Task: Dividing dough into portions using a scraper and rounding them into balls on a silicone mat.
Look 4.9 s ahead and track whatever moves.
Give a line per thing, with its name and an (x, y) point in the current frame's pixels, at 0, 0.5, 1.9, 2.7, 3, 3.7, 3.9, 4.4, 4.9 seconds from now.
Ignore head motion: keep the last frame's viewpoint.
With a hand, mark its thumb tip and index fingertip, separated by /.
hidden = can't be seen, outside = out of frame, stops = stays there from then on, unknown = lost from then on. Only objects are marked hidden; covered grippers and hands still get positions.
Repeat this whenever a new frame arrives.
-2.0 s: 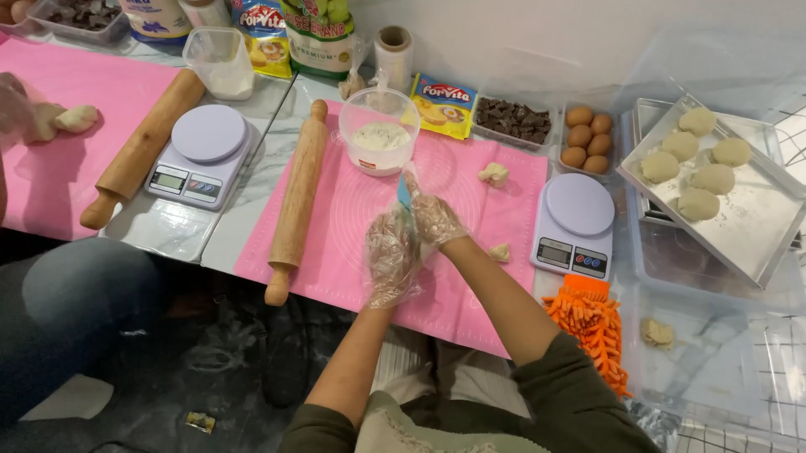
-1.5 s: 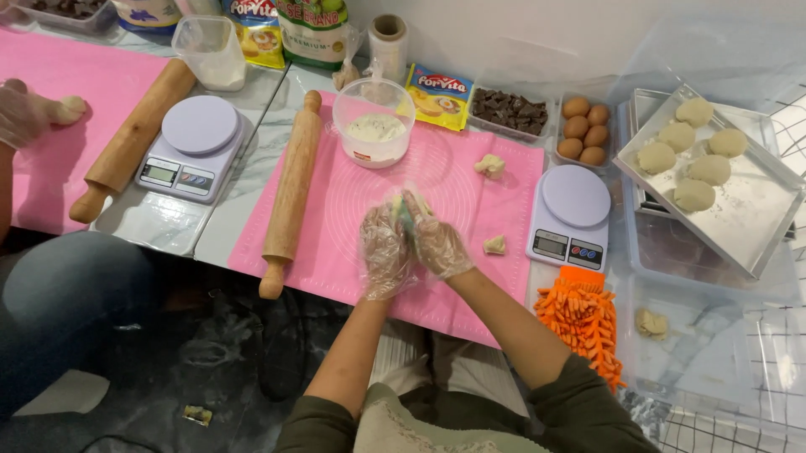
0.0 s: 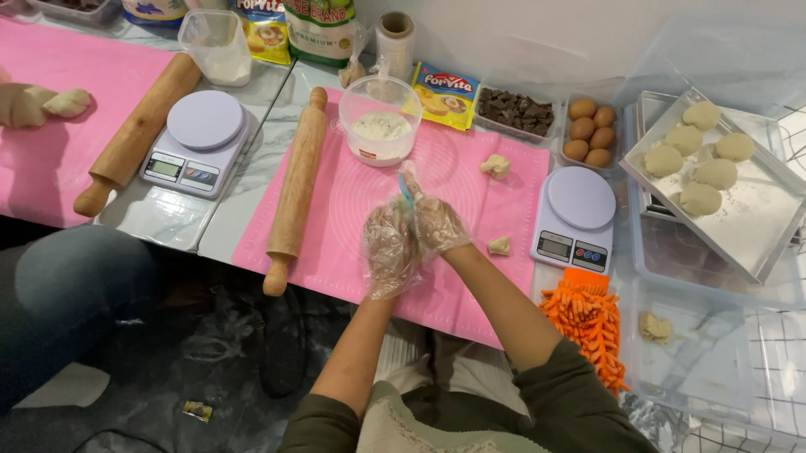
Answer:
blue plastic dough scraper: (405, 191) (420, 194) (478, 209) (458, 206) (472, 206) (484, 258) (489, 250) (479, 242) (479, 242)
small dough portion: hidden hidden hidden hidden hidden hidden (505, 221) (593, 194) (599, 195)
left hand: (425, 219)/(407, 197) (418, 220)/(399, 202) (448, 239)/(432, 217) (456, 234)/(450, 219) (456, 237)/(451, 217) (478, 225)/(476, 214) (453, 207)/(466, 213) (371, 229)/(363, 217) (368, 227)/(365, 215)
right hand: (407, 214)/(406, 193) (428, 206)/(416, 165) (484, 213)/(488, 180) (443, 210)/(458, 198) (472, 213)/(481, 179) (457, 248)/(463, 210) (488, 234)/(495, 209) (598, 199)/(605, 194) (450, 263)/(480, 225)

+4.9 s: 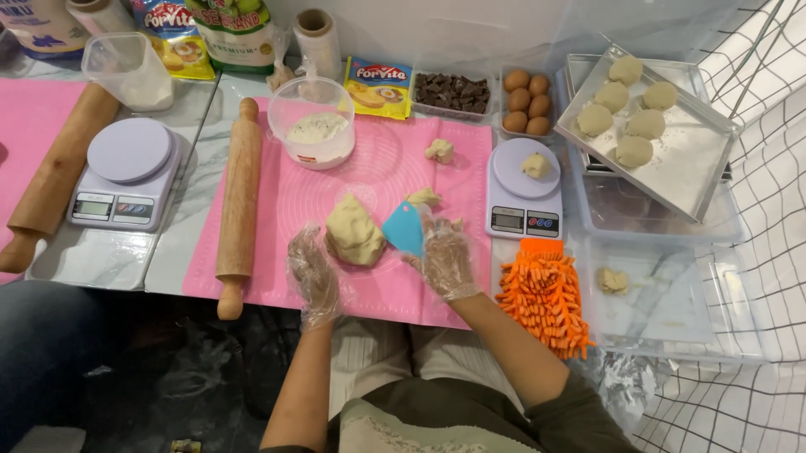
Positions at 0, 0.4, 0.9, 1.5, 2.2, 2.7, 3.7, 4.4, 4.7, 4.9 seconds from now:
blue plastic dough scraper: (405, 230) (403, 229) (473, 209) (437, 269) (420, 258) (426, 253) (434, 272) (480, 226) (465, 218) (461, 216)
small dough scrap: (457, 225) (457, 225) (457, 225) (479, 206) (523, 177) (523, 177) (453, 223) (448, 230) stops
left hand: (308, 236)/(303, 224) (324, 243)/(327, 230) (423, 255)/(416, 234) (427, 278)/(429, 242) (427, 277)/(417, 265) (410, 266)/(404, 253) (411, 261)/(409, 250) (415, 251)/(412, 234) (443, 242)/(435, 230) (439, 231)/(431, 231)
right hand: (402, 256)/(425, 214) (398, 260)/(420, 200) (475, 220)/(494, 201) (481, 210)/(480, 209) (418, 286)/(435, 252) (423, 273)/(439, 246) (445, 225)/(441, 217) (463, 236)/(483, 217) (462, 231)/(478, 191) (469, 228)/(477, 192)

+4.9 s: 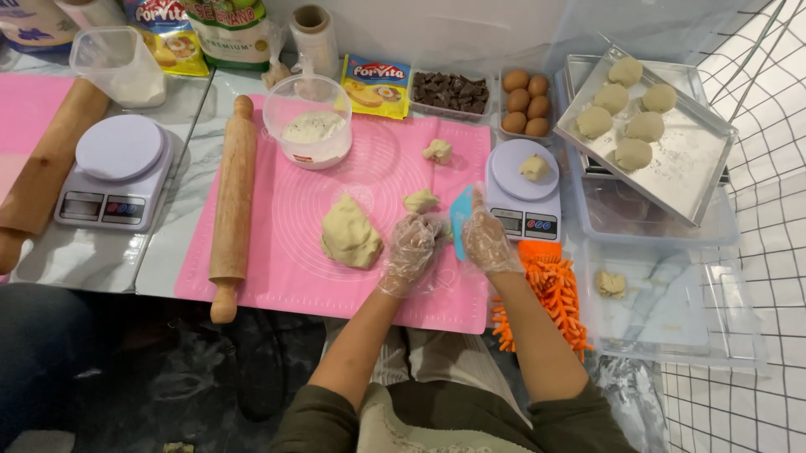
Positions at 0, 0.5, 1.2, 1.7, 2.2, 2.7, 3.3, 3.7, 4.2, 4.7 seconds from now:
blue plastic dough scraper: (462, 218) (456, 214) (418, 267) stops
small dough scrap: (443, 230) (444, 231) (443, 236) (531, 186) (531, 186) hidden hidden hidden hidden hidden
small dough portion: (534, 167) (534, 167) (534, 167) (534, 167) (534, 167) (537, 175) (522, 161) (483, 159) (409, 162) (419, 163)
left hand: (439, 232)/(431, 232) (426, 225)/(425, 245) (450, 253)/(445, 235) (359, 253)/(346, 237) (302, 249)/(288, 237) (294, 253)/(282, 237) (277, 259)/(288, 235) (283, 272)/(291, 252) (298, 253)/(292, 239) (301, 251)/(293, 240)
right hand: (469, 230)/(478, 193) (467, 231)/(468, 198) (436, 240)/(437, 230) (555, 170)/(565, 166) (597, 167)/(602, 165) (522, 197)/(536, 155) (511, 155)/(514, 149) (488, 137)/(486, 146) (409, 150)/(414, 134) (424, 203)/(430, 192)

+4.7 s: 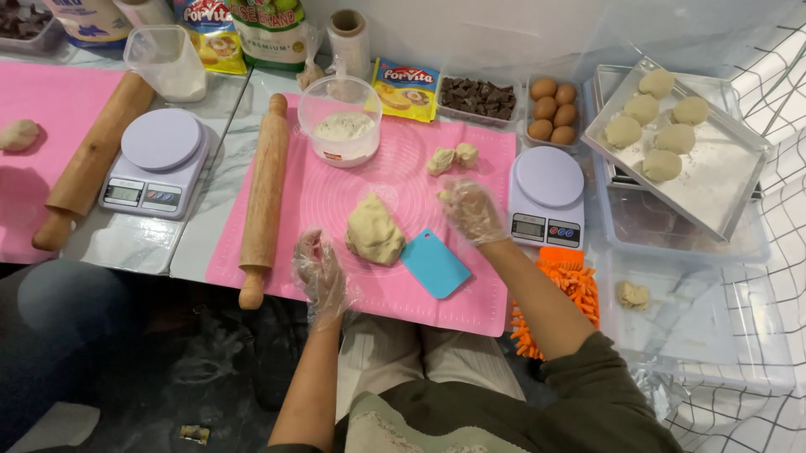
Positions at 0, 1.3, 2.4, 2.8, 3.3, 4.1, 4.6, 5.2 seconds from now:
small dough portion: (448, 196) (556, 175) stops
small rough dough piece: (632, 294) (632, 294) (651, 285) (619, 271) (620, 270) (544, 186) stops
right hand: (444, 203)/(450, 193) (543, 236)/(540, 232) (650, 298)/(659, 284) (655, 274)/(645, 262) (607, 275)/(618, 274) (535, 192)/(562, 180) (392, 239)/(395, 228) (544, 193)/(556, 184)

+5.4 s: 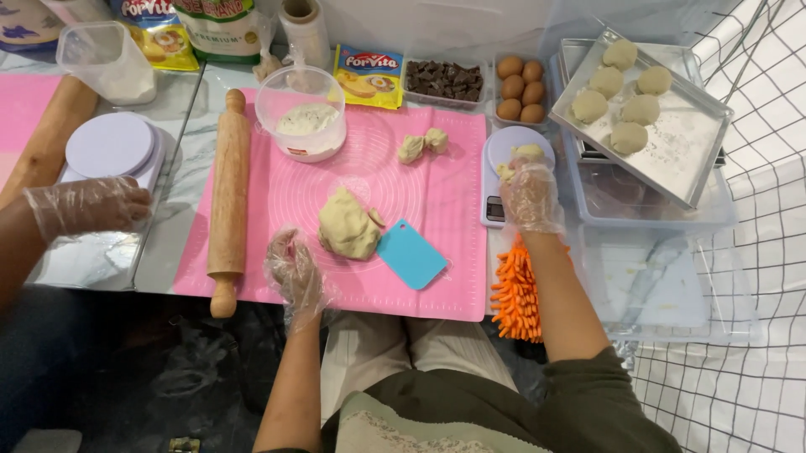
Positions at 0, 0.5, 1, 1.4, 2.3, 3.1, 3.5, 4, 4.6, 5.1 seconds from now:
blue plastic dough scraper: (412, 254) (405, 256) (444, 197) (424, 196) (460, 192) (415, 248) (415, 248) (415, 248) (404, 243) (450, 216)
small rough dough piece: (506, 172) (419, 213) (418, 212) (412, 214) hidden hidden hidden hidden hidden hidden
left hand: (295, 235)/(293, 232) (362, 239)/(357, 227) (408, 228)/(404, 207) (411, 225)/(413, 221) (408, 226)/(408, 223) (363, 224)/(354, 213) (357, 223)/(351, 212) (355, 223)/(343, 209) (349, 225)/(341, 218) (409, 221)/(403, 217)
right hand: (506, 176)/(512, 163) (401, 265)/(425, 224) (433, 201)/(452, 175) (430, 209)/(430, 173) (464, 195)/(482, 162) (416, 212)/(425, 206) (515, 166)/(512, 151) (428, 237)/(435, 213) (409, 270)/(422, 227) (449, 218)/(459, 213)

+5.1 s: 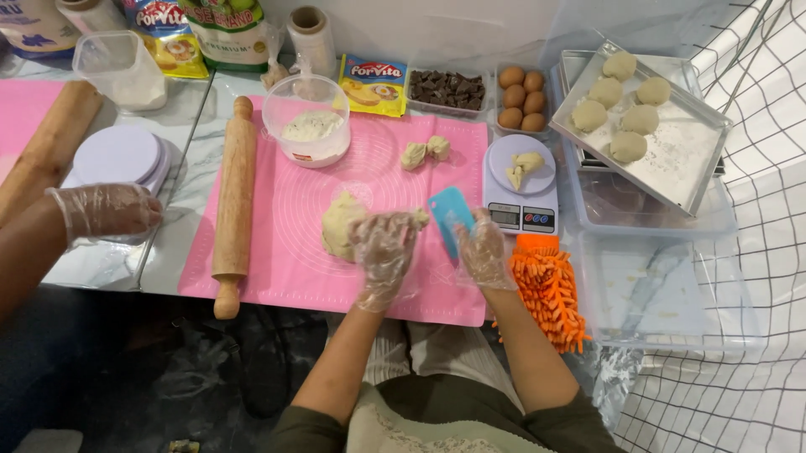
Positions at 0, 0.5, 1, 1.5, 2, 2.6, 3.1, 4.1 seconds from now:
blue plastic dough scraper: (452, 220) (433, 221) (412, 221) (450, 211) (453, 217) stops
large lump of dough: (348, 226) (348, 226) (348, 226) (348, 226) (348, 226) (348, 226) (351, 226) (367, 219)
left hand: (412, 225)/(406, 221) (418, 238)/(406, 235) (410, 236)/(405, 236) (409, 238)/(391, 238) (423, 244)/(417, 225) (415, 238)/(407, 239) (360, 228)/(344, 209) (320, 224)/(324, 208)
right hand: (451, 222)/(461, 217) (431, 230)/(439, 204) (423, 230)/(415, 207) (447, 213)/(465, 186) (421, 229)/(419, 225) (443, 219)/(448, 212) (376, 214)/(377, 210) (367, 231)/(362, 210)

